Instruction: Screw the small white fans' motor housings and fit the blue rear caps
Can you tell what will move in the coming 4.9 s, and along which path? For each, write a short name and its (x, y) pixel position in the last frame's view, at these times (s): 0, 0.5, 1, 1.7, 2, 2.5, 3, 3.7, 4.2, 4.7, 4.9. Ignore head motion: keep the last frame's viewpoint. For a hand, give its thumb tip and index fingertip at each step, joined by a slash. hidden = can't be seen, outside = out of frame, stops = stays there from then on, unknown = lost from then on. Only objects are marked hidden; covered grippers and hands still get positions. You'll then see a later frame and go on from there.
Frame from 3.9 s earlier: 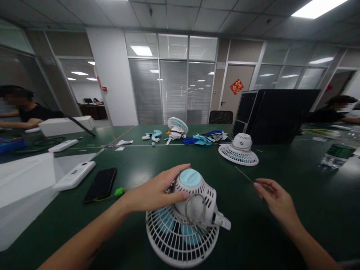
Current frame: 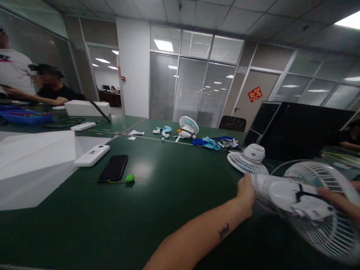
small white fan with blue blades: (304, 202) (271, 194) (286, 197) (195, 198) (184, 207) stops
round light-blue rear cap: (304, 213) (304, 213) (304, 213) (304, 213) (304, 213) (299, 211) (228, 210) stops
screwdriver with clear purple handle: hidden (304, 203) (348, 193) (247, 196) (223, 197) hidden hidden (239, 144) (248, 147) (242, 152) (251, 145)

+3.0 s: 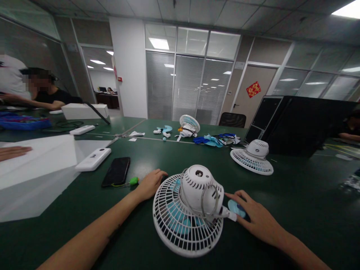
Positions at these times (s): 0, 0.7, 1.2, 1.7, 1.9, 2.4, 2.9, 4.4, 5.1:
screwdriver with clear purple handle: hidden (249, 142) (257, 144) (251, 149) (260, 141) (250, 138) (244, 140) (239, 141) (237, 139)
left hand: (162, 177)/(168, 178) (157, 179)/(156, 178) (156, 176)/(153, 178) (170, 162)/(168, 164) (198, 151)/(202, 149) (200, 166)/(210, 165) (200, 169)/(214, 169) (208, 174)/(213, 171) (209, 174)/(208, 177)
right hand: (230, 213)/(224, 196) (235, 139)/(229, 126) (248, 129)/(244, 122) (240, 133)/(237, 132) (256, 140)/(250, 124) (245, 129)/(244, 119) (238, 132)/(235, 124) (234, 135)/(229, 125) (229, 141)/(220, 133)

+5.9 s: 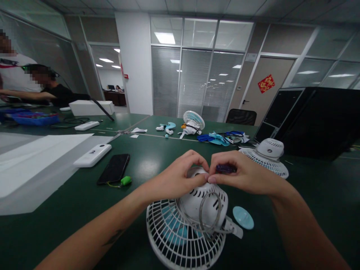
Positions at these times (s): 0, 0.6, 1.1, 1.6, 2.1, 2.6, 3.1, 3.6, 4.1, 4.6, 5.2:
screwdriver with clear purple handle: (225, 170) (222, 169) (217, 164) (247, 154) (228, 161) (226, 162) (221, 160) (221, 160) (219, 163) (227, 162) (230, 165)
left hand: (210, 175)/(209, 175) (211, 190)/(208, 158) (211, 190)/(212, 160) (209, 197)/(214, 178) (208, 206)/(217, 187) (208, 206)/(218, 188) (209, 205)/(218, 186) (209, 206)/(217, 185) (213, 198)/(218, 187) (222, 192)/(231, 199) (220, 197)/(230, 200)
right hand: (206, 181)/(212, 183) (207, 181)/(211, 183) (206, 172)/(205, 175) (250, 124)/(242, 114) (232, 138)/(226, 124) (231, 141)/(225, 129) (217, 139)/(218, 128) (217, 136)/(218, 127) (229, 146)/(220, 129) (235, 143)/(226, 140) (233, 150)/(236, 147)

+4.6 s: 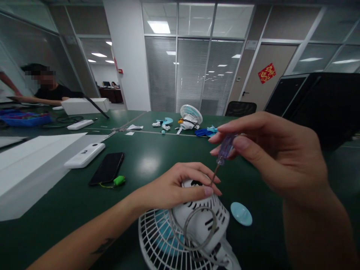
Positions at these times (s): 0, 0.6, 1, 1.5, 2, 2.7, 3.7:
screwdriver with clear purple handle: (220, 161) (223, 164) (220, 164) (221, 164) (224, 169) (220, 166) (219, 160)
left hand: (217, 193)/(227, 200) (214, 198)/(225, 202) (211, 198)/(226, 206) (212, 199)/(226, 206) (207, 202)/(227, 203) (210, 198)/(227, 199) (207, 186)/(224, 191)
right hand: (229, 138)/(218, 134) (226, 146)/(231, 143) (223, 154)/(212, 122) (228, 147)/(216, 130) (220, 158)/(212, 156) (207, 164)/(202, 128) (228, 144)/(214, 126)

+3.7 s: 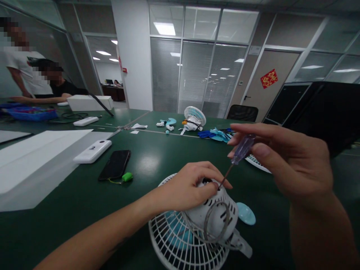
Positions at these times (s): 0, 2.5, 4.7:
small white fan with blue blades: (197, 222) (199, 211) (200, 218)

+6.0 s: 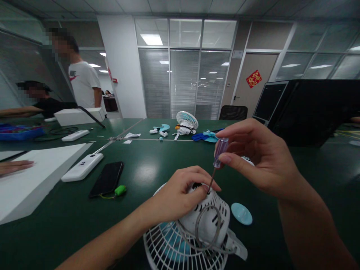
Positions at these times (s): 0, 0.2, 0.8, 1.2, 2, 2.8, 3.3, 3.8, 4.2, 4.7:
round light-blue rear cap: (241, 214) (241, 214) (241, 214) (241, 214) (243, 219) (239, 200) (231, 180) (194, 185) stops
screwdriver with clear purple handle: (217, 164) (214, 163) (239, 161) (251, 157) hidden hidden hidden hidden hidden hidden
left hand: (210, 188)/(225, 196) (210, 188)/(224, 196) (211, 188)/(224, 194) (209, 190)/(223, 193) (208, 189)/(222, 193) (207, 189)/(224, 194) (215, 195)/(217, 178) (213, 223)/(207, 159) (199, 219)/(207, 160) (197, 213)/(210, 176)
right hand: (216, 157)/(215, 139) (216, 157)/(211, 136) (228, 154)/(248, 143) (244, 151)/(252, 159) (234, 216)/(231, 200) (235, 194)/(237, 199) (232, 173)/(231, 173) (198, 181)/(202, 180) (199, 179)/(190, 180) (196, 184)/(193, 184)

